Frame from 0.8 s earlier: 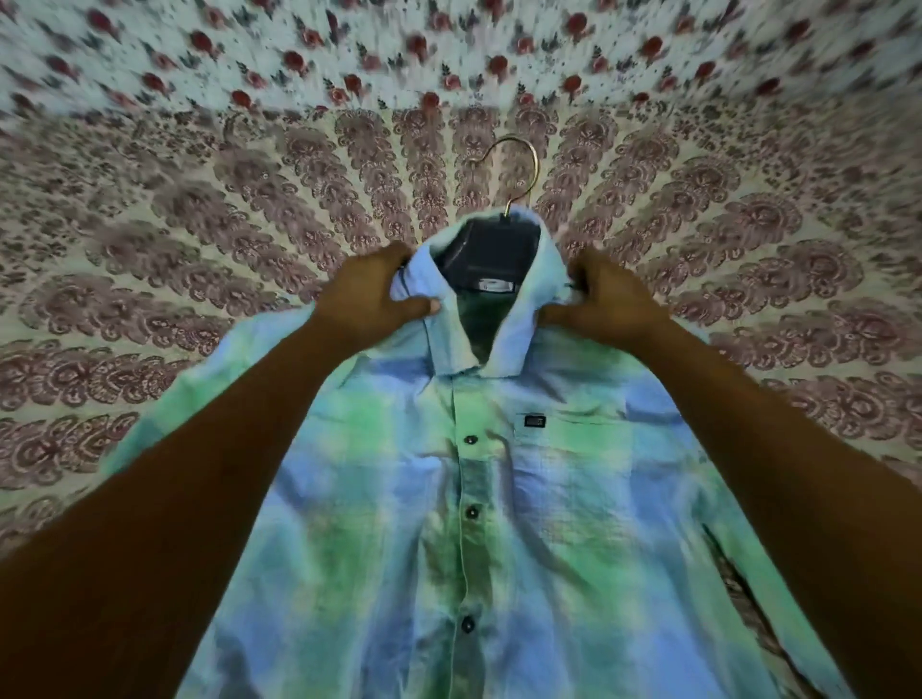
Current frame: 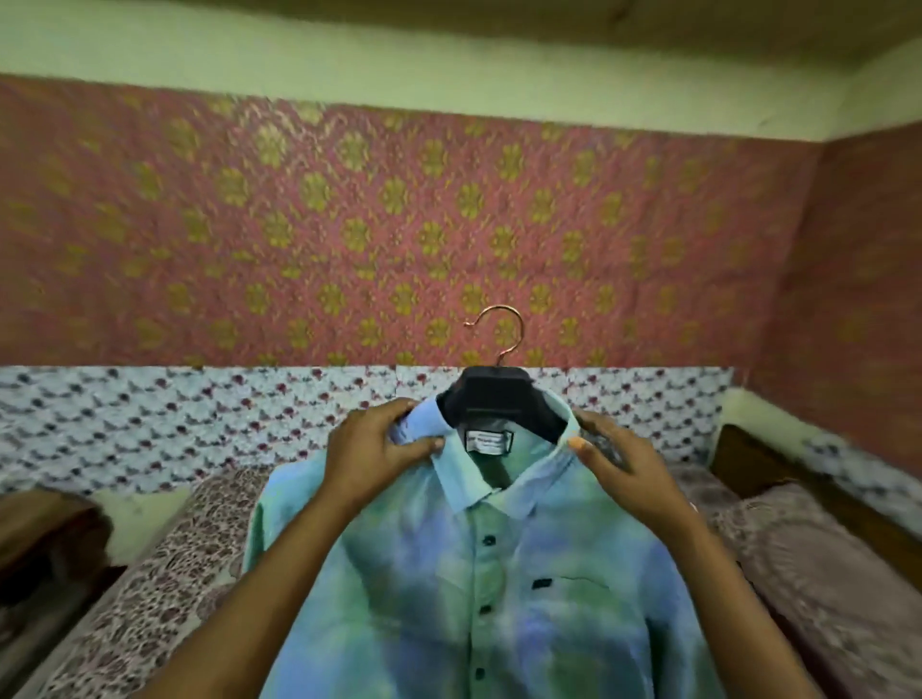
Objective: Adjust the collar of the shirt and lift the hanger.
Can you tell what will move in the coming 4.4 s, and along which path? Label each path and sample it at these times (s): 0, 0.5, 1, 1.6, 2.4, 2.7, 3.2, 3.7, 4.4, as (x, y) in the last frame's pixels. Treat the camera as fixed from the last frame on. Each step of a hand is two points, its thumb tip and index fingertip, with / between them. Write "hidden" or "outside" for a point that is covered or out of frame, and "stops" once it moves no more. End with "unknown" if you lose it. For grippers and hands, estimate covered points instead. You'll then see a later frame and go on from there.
blue-green plaid shirt on a black hanger: (484, 576) (534, 569) (619, 606) (582, 610) (610, 616) (607, 619) (543, 578) (550, 567) (591, 587)
left hand: (444, 441)/(430, 413) (464, 380)/(455, 351) (366, 455)/(387, 449) (477, 394)/(484, 369) (378, 429)/(386, 429) (412, 434)/(415, 402) (520, 381)/(502, 361) (496, 369)/(493, 356) (545, 387)/(537, 362)
right hand: (565, 441)/(565, 411) (627, 374)/(618, 352) (712, 425)/(694, 394) (675, 410)/(679, 407) (724, 420)/(704, 395) (690, 423)/(703, 426) (750, 440)/(737, 431) (840, 431)/(835, 440) (676, 398)/(732, 423)

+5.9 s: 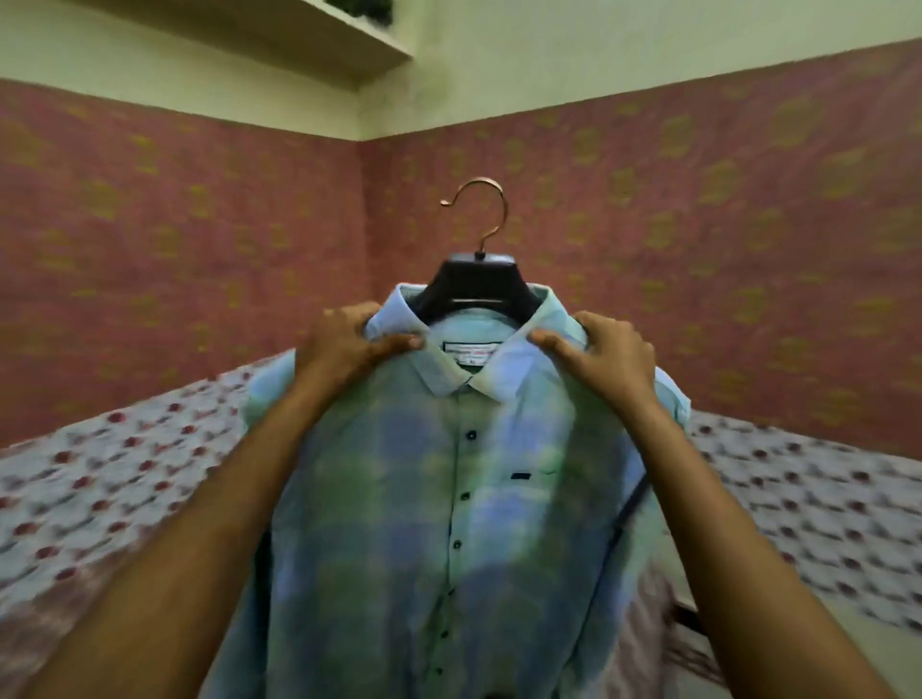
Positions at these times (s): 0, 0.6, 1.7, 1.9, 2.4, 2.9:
blue-green plaid shirt on a black hanger: (461, 497) outside outside outside outside outside
left hand: (419, 336)/(377, 343) outside/(901, 344) outside outside outside outside
right hand: (531, 331)/(583, 352) outside outside outside outside outside

